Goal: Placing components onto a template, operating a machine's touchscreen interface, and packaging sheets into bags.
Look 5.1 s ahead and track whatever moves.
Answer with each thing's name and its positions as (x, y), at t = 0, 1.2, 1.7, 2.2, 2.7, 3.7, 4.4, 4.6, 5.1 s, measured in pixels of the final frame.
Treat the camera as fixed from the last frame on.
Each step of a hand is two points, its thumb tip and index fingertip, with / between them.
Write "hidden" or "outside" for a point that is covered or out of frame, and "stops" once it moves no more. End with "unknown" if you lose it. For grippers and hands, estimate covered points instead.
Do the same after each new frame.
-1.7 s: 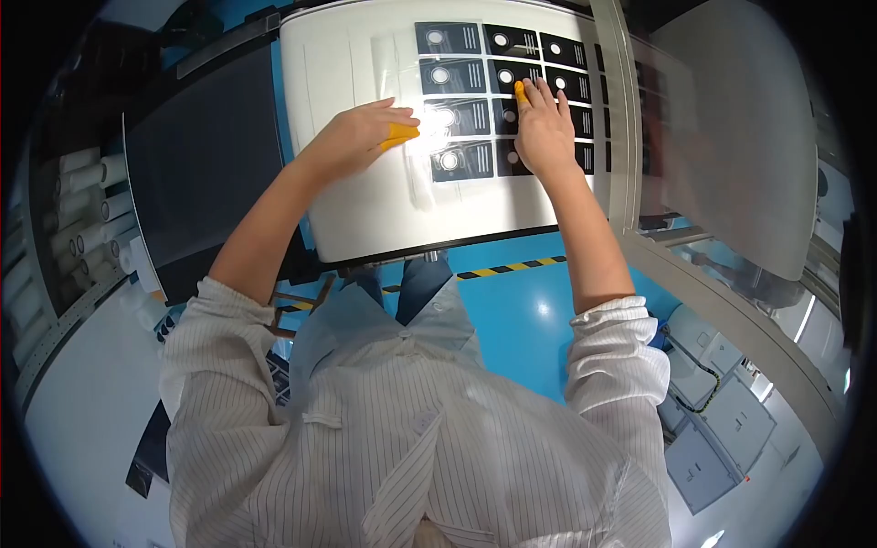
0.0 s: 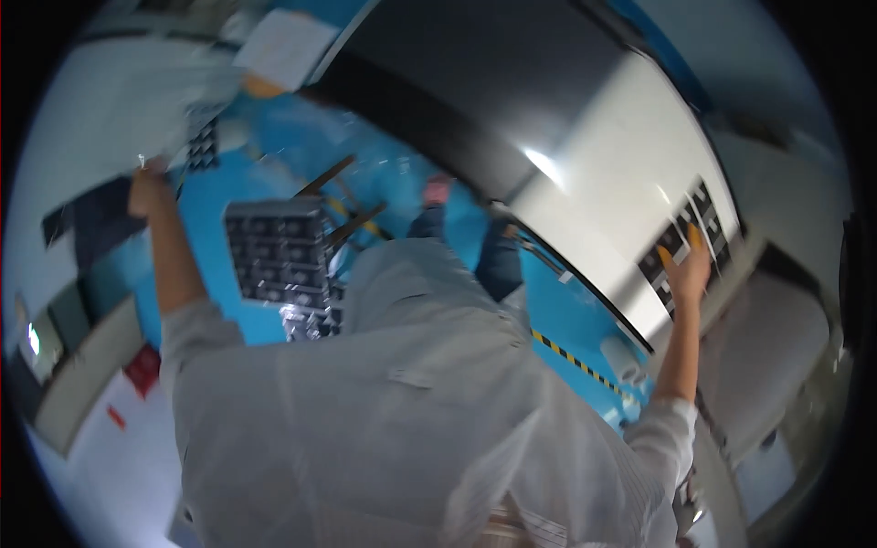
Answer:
sheet of twelve black panels: (278, 253) (250, 271) (257, 241) (596, 159) (620, 162) stops
clear plastic film: hidden hidden hidden (586, 153) (614, 159) (601, 159) (623, 160) (627, 164) (626, 173)
single black panel with round window: hidden hidden hidden (429, 190) (552, 171) (562, 166) stops
left hand: (132, 184)/(131, 190) (282, 241)/(287, 228) (145, 278)/(131, 255) outside (598, 51)/(598, 46) (641, 161)/(654, 141) (641, 172)/(659, 166) (636, 169)/(649, 170) (607, 158)/(629, 155)
right hand: (659, 239)/(684, 215) (366, 257)/(351, 235) (222, 291)/(222, 275) (655, 257)/(658, 223) (639, 245)/(639, 248) (683, 176)/(691, 175) (653, 193)/(658, 183) (663, 221)/(668, 201) (646, 225)/(664, 201)

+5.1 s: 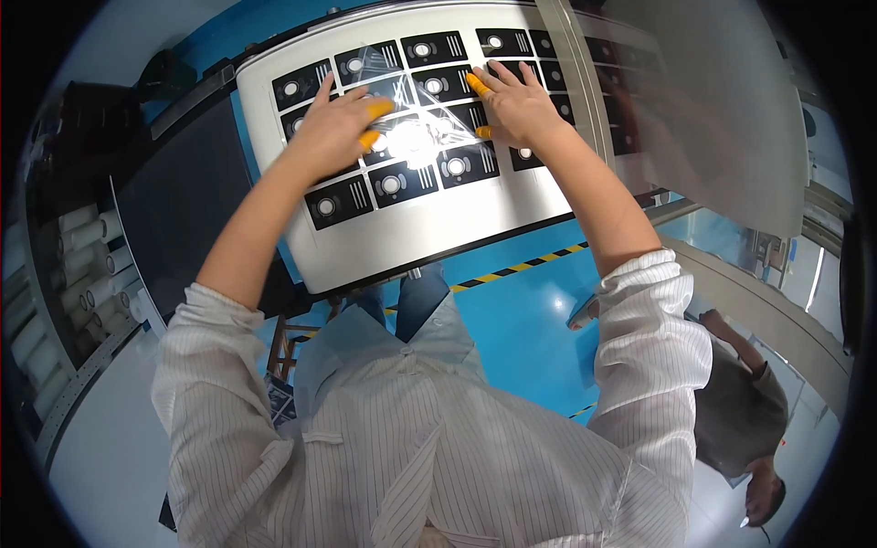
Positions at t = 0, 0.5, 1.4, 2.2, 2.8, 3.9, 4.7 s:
clear plastic film: (404, 121) (386, 116) (316, 165) (258, 216) (198, 346) hidden hidden
sheet of twelve black panels: hidden hidden hidden (269, 426) (269, 426) (282, 441) (281, 409)
left hand: (374, 134)/(388, 105) (434, 149)/(442, 139) (266, 200)/(273, 186) (220, 254)/(223, 236) (177, 417)/(172, 412) (279, 398)/(273, 395) (263, 425)/(261, 426)
right hand: (490, 122)/(481, 82) (505, 135)/(482, 83) (447, 134)/(416, 81) (387, 146)/(364, 99) (393, 140)/(353, 92) (359, 277)/(324, 254) (362, 336)/(354, 314)

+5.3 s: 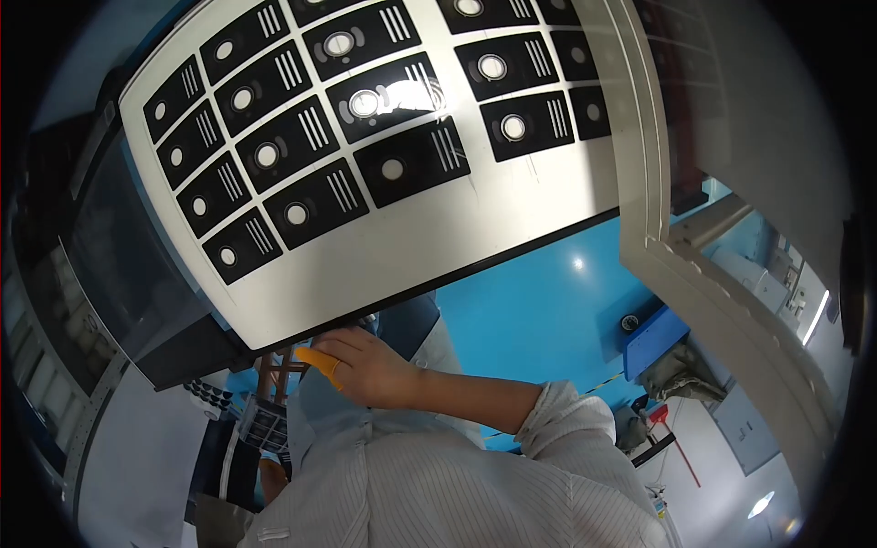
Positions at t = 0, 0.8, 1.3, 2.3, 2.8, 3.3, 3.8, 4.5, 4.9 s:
sheet of twelve black panels: (266, 425) (186, 479) (159, 491) (141, 413) (141, 348) (86, 315) (88, 333) (106, 322) (101, 334)
left hand: (263, 450)/(268, 451) (187, 522)/(167, 510) (169, 428)/(185, 398) (94, 430)/(85, 406) (88, 404)/(79, 382) (75, 340)/(70, 323) (89, 340)/(81, 325) (101, 366)/(95, 353) (93, 372)/(88, 359)
right hand: (332, 377)/(323, 358) (234, 513)/(218, 502) (232, 530)/(217, 521) (215, 408)/(197, 374) (220, 366)/(217, 332) (172, 267)/(182, 257) (167, 288)/(174, 280) (172, 318)/(174, 309) (172, 341)/(178, 329)

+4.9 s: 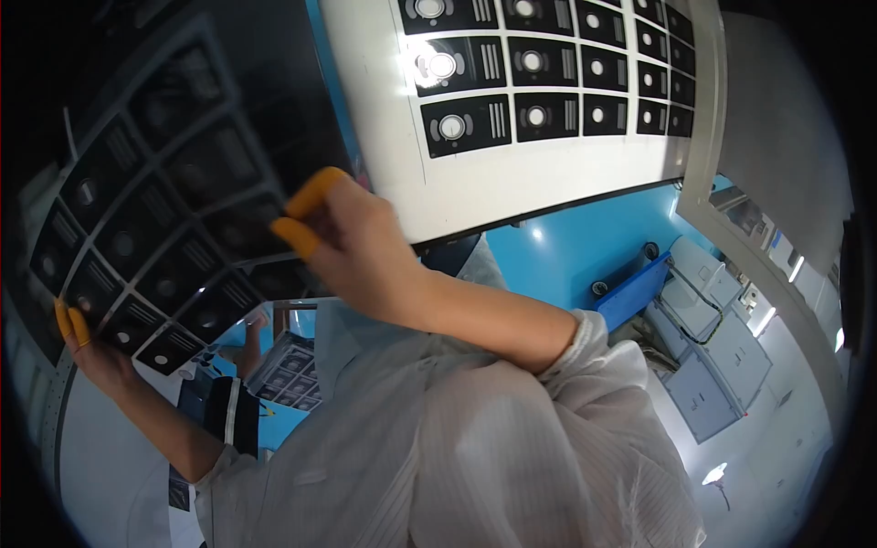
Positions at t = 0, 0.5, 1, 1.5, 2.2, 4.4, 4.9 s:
sheet of twelve black panels: (158, 212) (50, 365) (622, 387) (662, 466) (701, 357) (668, 370) (616, 377)
right hand: (289, 234)/(306, 216) (791, 396)/(807, 386) unknown

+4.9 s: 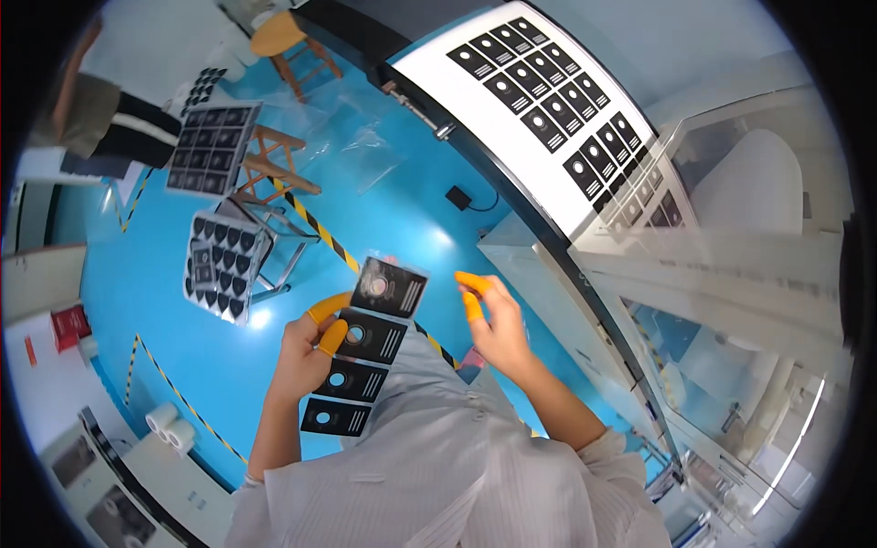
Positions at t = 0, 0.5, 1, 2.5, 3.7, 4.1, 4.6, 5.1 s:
sheet of twelve black panels: (366, 349) (372, 279) (391, 261) (236, 141) (332, 83) (328, 136) (370, 141) (395, 134)
left hand: (343, 327)/(354, 299) (338, 268)/(359, 252) (354, 242)/(369, 228) (187, 120)/(195, 102) (197, 77)/(211, 53) (223, 93)/(232, 75) (295, 101)/(304, 88) (346, 103)/(362, 99)
right hand: (470, 303)/(463, 281) (440, 268)/(428, 236) (451, 257)/(449, 241) (342, 145)/(330, 152) (501, 144)/(506, 134) (438, 187)/(439, 180) (500, 117)/(491, 112) (508, 109)/(497, 109)

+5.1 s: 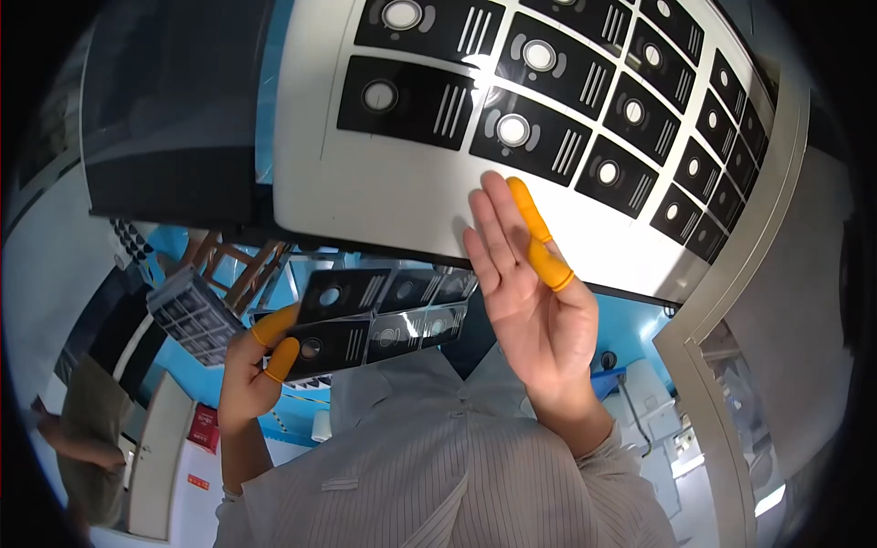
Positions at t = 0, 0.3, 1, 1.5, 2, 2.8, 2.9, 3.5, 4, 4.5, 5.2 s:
sheet of twelve black panels: (381, 318) (356, 315) (326, 308) (325, 307) (317, 304) (318, 305) (318, 308) (321, 310) (322, 313) (290, 342) (144, 315)
single black panel with round window: (406, 103) (406, 103) (407, 103) (406, 102) (406, 107) (405, 102) (403, 104) (380, 110) (395, 103) (397, 106) (391, 149)
left hand: (291, 345)/(296, 314) (289, 329)/(307, 301) (267, 326)/(274, 305) (271, 327)/(275, 317) (270, 325)/(277, 312) (271, 325)/(279, 314) (272, 326)/(278, 316) (273, 328)/(283, 308) (273, 331)/(283, 308) (223, 360)/(232, 327) unknown
right hand: (552, 238)/(514, 187) (479, 233)/(504, 194) (461, 160)/(484, 69) (446, 152)/(475, 54) (463, 132)/(487, 74) (477, 116)/(483, 72) (480, 115)/(484, 70) (475, 122)/(483, 75) (470, 105)/(481, 72) (484, 200)/(479, 163) (329, 329)/(322, 308)

